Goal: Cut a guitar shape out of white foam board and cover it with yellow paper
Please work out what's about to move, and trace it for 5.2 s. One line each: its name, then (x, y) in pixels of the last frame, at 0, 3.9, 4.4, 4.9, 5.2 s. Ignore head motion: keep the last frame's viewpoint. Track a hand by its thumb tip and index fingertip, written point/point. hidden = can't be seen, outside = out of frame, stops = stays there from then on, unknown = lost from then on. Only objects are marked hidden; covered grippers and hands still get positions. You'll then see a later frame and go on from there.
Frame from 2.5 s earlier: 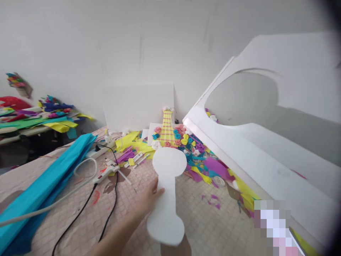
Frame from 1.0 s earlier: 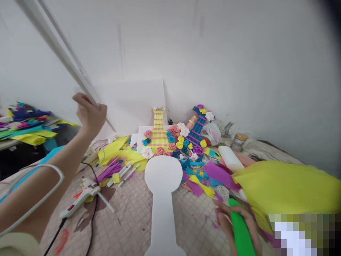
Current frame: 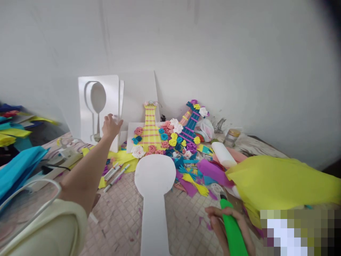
green utility knife: (231, 225) outside outside outside outside
left hand: (121, 121)/(113, 116) outside outside outside outside

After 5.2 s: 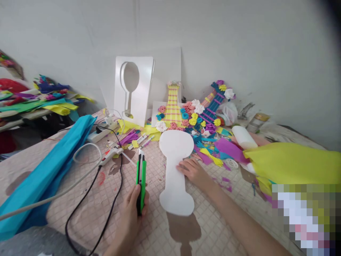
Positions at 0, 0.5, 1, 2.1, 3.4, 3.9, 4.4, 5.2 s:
white foam guitar-shaped cutout: (175, 164) (210, 162) (185, 184) stops
green utility knife: (141, 183) (136, 184) (140, 185) (151, 162) stops
small white tissue wad: hidden hidden hidden hidden hidden hidden (186, 187) (192, 165)
left hand: (141, 184)/(144, 193) (137, 187)/(142, 196) (139, 189)/(144, 201) (150, 144)/(151, 145) unknown
right hand: (184, 170)/(176, 170) (218, 136)/(219, 135) (201, 152)/(200, 151) (224, 164)/(219, 162) (218, 130)/(220, 127) unknown

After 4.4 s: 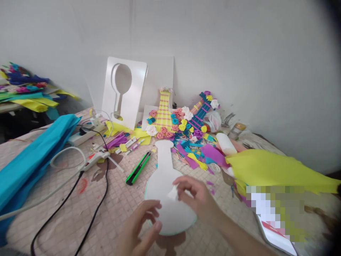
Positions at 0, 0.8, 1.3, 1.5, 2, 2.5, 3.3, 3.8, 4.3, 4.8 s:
small white tissue wad: (173, 193) (180, 169) (179, 172) (175, 167) (175, 168) (178, 167) (174, 168) (177, 169) (184, 175) (186, 177)
left hand: (155, 224)/(157, 208) (176, 195)/(175, 189) (178, 198)/(176, 186) (179, 198)/(176, 187) (179, 198)/(175, 187) (176, 197)/(175, 187) (175, 200)/(175, 186) stops
right hand: (178, 188)/(173, 184) (180, 170)/(177, 171) (182, 172)/(177, 177) (176, 167)/(172, 172) (177, 167)/(173, 172) (181, 168)/(176, 173) (177, 167)/(172, 172) (180, 170)/(176, 175) (188, 174)/(181, 178) (189, 176)/(183, 180)

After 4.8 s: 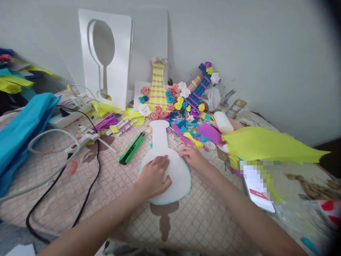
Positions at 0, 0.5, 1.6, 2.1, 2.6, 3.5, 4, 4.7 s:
small white tissue wad: (181, 155) (186, 159) (181, 156) (190, 174) (189, 173) (191, 185) (183, 197) (187, 194)
right hand: (184, 154)/(177, 158) (189, 156)/(183, 159) (184, 156)/(178, 159) (196, 173)/(187, 178) (196, 173)/(185, 175) (194, 185)/(188, 186) (192, 202)/(180, 196) (193, 197)/(183, 193)

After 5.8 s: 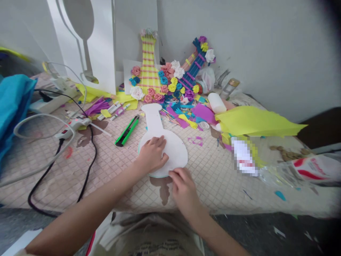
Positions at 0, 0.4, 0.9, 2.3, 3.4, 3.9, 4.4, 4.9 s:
small white tissue wad: (170, 173) (167, 174) (163, 174) (149, 174) (156, 179) (162, 178) (158, 178) (161, 178)
left hand: (164, 153)/(166, 143) (164, 151)/(165, 144) (167, 145)/(161, 146) (167, 137)/(159, 142) (166, 143)/(159, 145) (165, 145)/(159, 146) stops
right hand: (178, 177)/(167, 174) (175, 180)/(162, 177) (172, 177)/(160, 177) (154, 176)/(149, 180) (162, 179)/(159, 186) (166, 176)/(162, 184) (164, 174)/(159, 183) (169, 174)/(164, 182)

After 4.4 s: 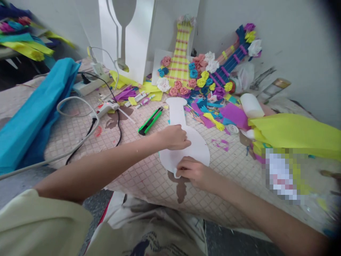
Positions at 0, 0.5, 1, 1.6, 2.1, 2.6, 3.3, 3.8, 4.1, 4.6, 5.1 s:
small white tissue wad: (176, 174) (181, 174) (195, 170) (206, 175) (211, 172) (210, 173) (205, 173) (201, 176) (203, 178) (202, 180) (204, 167)
left hand: (186, 141)/(180, 142) (186, 142)/(182, 143) (185, 142)/(184, 142) (185, 144)/(186, 141) (212, 163)/(210, 166) (214, 182)/(211, 178) (206, 178)/(205, 177) (204, 179)/(200, 179) (205, 183)/(203, 181) (199, 185)/(199, 188) (173, 154)/(183, 154)
right hand: (183, 171)/(177, 179) (190, 172)/(183, 179) (203, 171)/(191, 177) (212, 177)/(207, 177) (216, 169)/(210, 165) (212, 175)/(208, 171) (211, 177)/(207, 174) (207, 180)/(204, 176) (202, 181)/(203, 176) (202, 187)/(202, 181) (208, 169)/(201, 166)

